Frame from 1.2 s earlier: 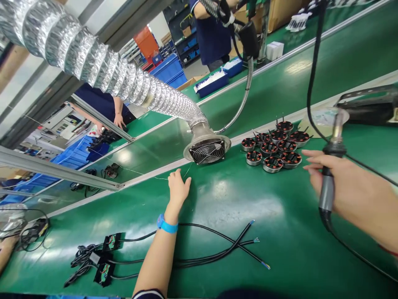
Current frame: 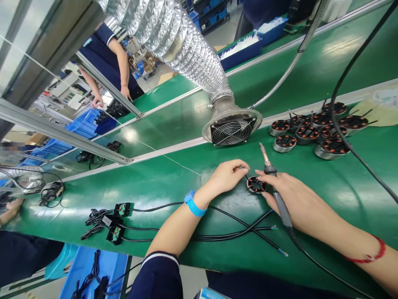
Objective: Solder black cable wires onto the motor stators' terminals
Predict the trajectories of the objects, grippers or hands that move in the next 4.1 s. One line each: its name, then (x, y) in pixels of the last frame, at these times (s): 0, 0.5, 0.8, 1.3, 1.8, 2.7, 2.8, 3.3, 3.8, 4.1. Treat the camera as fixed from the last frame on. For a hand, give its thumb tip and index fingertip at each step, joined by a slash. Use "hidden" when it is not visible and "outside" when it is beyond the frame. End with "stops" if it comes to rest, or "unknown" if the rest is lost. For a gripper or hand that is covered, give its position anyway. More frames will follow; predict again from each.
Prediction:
soldering iron: (276, 188) (271, 189) (269, 188) (270, 189) (271, 188) (297, 186) (304, 188) (303, 192) (300, 194) (299, 196)
black cable with colored wire ends: (213, 208) (213, 208) (213, 208) (213, 208) (213, 208) (206, 204) (203, 205) (197, 209) (192, 214) (189, 214)
left hand: (245, 170)/(247, 171) (235, 183)/(235, 186) (247, 178)/(244, 180) (254, 184)/(246, 189) (256, 191)/(246, 195) (257, 226)/(255, 227) (256, 215)/(254, 218) (256, 213)/(251, 214) (266, 193)/(251, 198) (272, 198)/(253, 202)
right hand: (265, 189)/(256, 180) (262, 190)/(252, 179) (260, 189)/(251, 180) (260, 190)/(251, 180) (260, 191)/(250, 179) (276, 185)/(271, 171) (279, 188)/(276, 172) (267, 191)/(265, 174) (265, 191)/(265, 173) (263, 194)/(265, 175)

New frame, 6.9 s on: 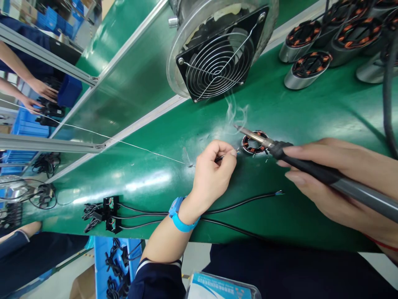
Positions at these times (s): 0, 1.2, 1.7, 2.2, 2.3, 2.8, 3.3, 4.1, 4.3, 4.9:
soldering iron: (317, 170) (259, 141) (279, 132) (278, 136) (274, 137) (270, 145) (289, 139) (323, 178) (323, 177) (319, 163)
black cable with colored wire ends: (165, 213) (162, 219) (159, 220) (161, 220) (160, 220) (208, 195) (209, 196) (163, 215) stops
left hand: (234, 151)/(234, 156) (230, 149)/(228, 155) (236, 143)/(229, 151) (242, 144)/(236, 151) (241, 145)/(236, 152) (235, 145)/(231, 151) stops
right hand: (291, 169)/(277, 155) (244, 145)/(227, 136) (250, 141)/(246, 114) (248, 143)/(241, 119) (247, 144)/(239, 122) (254, 145)/(235, 127) (256, 136)/(244, 115) (288, 176)/(293, 173) (289, 175)/(294, 171) (292, 162)/(285, 136)

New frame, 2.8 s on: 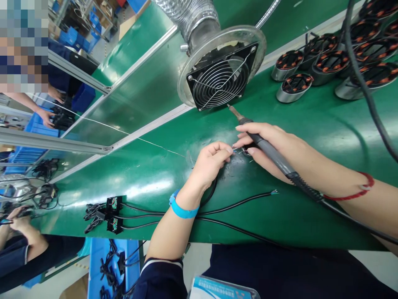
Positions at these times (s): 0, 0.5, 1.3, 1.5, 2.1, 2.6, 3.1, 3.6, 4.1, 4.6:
soldering iron: (264, 147) (280, 142) (309, 176) (308, 175) (303, 161) (271, 152) (263, 147) (266, 148) (276, 155) (283, 147)
black cable with colored wire ends: (210, 193) (211, 193) (168, 209) (169, 209) (168, 209) (167, 212) (164, 214) (166, 215) (169, 214) (170, 213)
left hand: (235, 149)/(231, 153) (235, 150)/(234, 154) (237, 148)/(234, 154) (235, 149)/(234, 154) (235, 148)/(233, 154) (234, 147)/(232, 153) (231, 149)/(229, 152) (235, 152)/(237, 156) (235, 153)/(238, 158) (240, 152)/(240, 154)
right hand: (251, 147)/(235, 132) (253, 140)/(243, 122) (280, 174)/(285, 172) (280, 172)/(286, 171) (282, 161)/(276, 139) (250, 153)/(239, 133) (244, 150)/(233, 130) (244, 149)/(234, 130) (258, 154)/(240, 138) (258, 147)/(248, 124)

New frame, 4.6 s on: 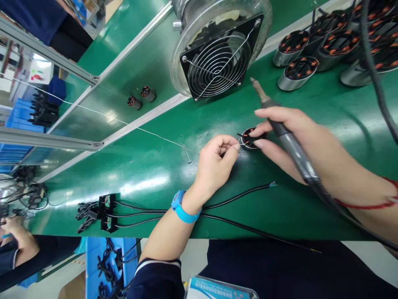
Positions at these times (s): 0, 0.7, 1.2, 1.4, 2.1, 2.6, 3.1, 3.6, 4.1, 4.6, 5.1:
soldering iron: (286, 137) (322, 180) (319, 180) (321, 172) (282, 142) (269, 142) (270, 146) (267, 148) (268, 146) (259, 138) (267, 131)
motor stator with copper coils: (251, 139) (254, 138) (254, 138) (254, 138) (251, 139) (246, 141) (248, 143) (245, 143) (248, 143) (243, 143) (248, 151)
black cable with colored wire ends: (165, 211) (167, 207) (167, 208) (167, 208) (167, 211) (161, 215) (157, 216) (151, 216) (151, 224) (200, 194) (198, 191)
left hand: (238, 145)/(238, 147) (238, 148)/(238, 149) (238, 147)/(238, 149) (238, 147)/(238, 148) (238, 146)/(238, 147) (236, 144)/(235, 145) (240, 145)/(235, 148) (239, 145)/(232, 147) (241, 142)/(228, 146) (236, 137)/(228, 149) (237, 133)/(230, 150)
right hand: (258, 138)/(248, 113) (294, 177)/(288, 170) (289, 179)/(283, 171) (298, 174)/(289, 163) (256, 143)/(244, 123) (249, 145)/(237, 130) (246, 144)/(236, 131) (250, 146)/(240, 132) (244, 147)/(236, 129) (244, 134)/(234, 122) (239, 135)/(235, 118)

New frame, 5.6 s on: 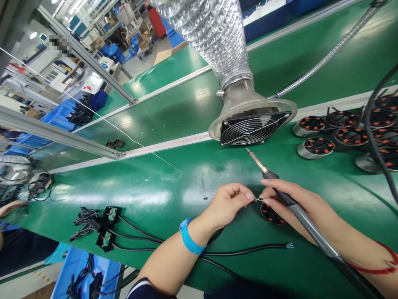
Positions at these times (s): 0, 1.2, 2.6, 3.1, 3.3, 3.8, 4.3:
soldering iron: (289, 202) (291, 198) (286, 203) (281, 203) (284, 198) (292, 195) (292, 189)
motor stator with copper coils: (272, 212) (272, 212) (262, 208) (263, 206) (268, 193) (266, 194) (268, 197)
left hand: (262, 193)/(250, 200) (262, 190)/(249, 198) (260, 191)/(248, 195) (256, 188)/(243, 192) (257, 190)/(247, 194) (253, 190)/(249, 195) (260, 193)/(250, 198)
right hand: (266, 197)/(255, 183) (260, 192)/(255, 175) (266, 196)/(260, 184) (255, 204)/(259, 182) (269, 197)/(260, 180) (264, 187)/(261, 174) (260, 191)/(256, 173)

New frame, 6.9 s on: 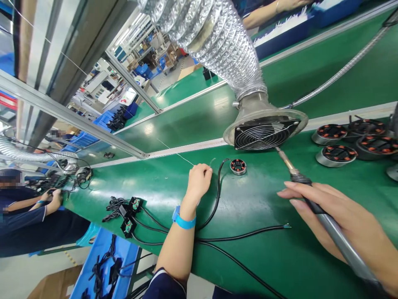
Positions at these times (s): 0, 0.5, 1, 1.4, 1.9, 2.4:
soldering iron: (317, 209) (300, 212) (351, 163) (292, 203) (288, 207) (292, 206)
motor stator with copper coils: (336, 155) (336, 155) (331, 156) (279, 193) (274, 198) (276, 200)
left hand: (210, 171)/(213, 175) (271, 211)/(261, 211) (259, 207)/(264, 206) (255, 190)/(254, 196) (252, 198)/(252, 200) (281, 203)/(264, 196)
right hand: (293, 198)/(278, 186) (280, 200)/(267, 190) (331, 165)/(326, 151) (282, 197)/(276, 186) (276, 206)/(268, 190) (279, 204)/(271, 192)

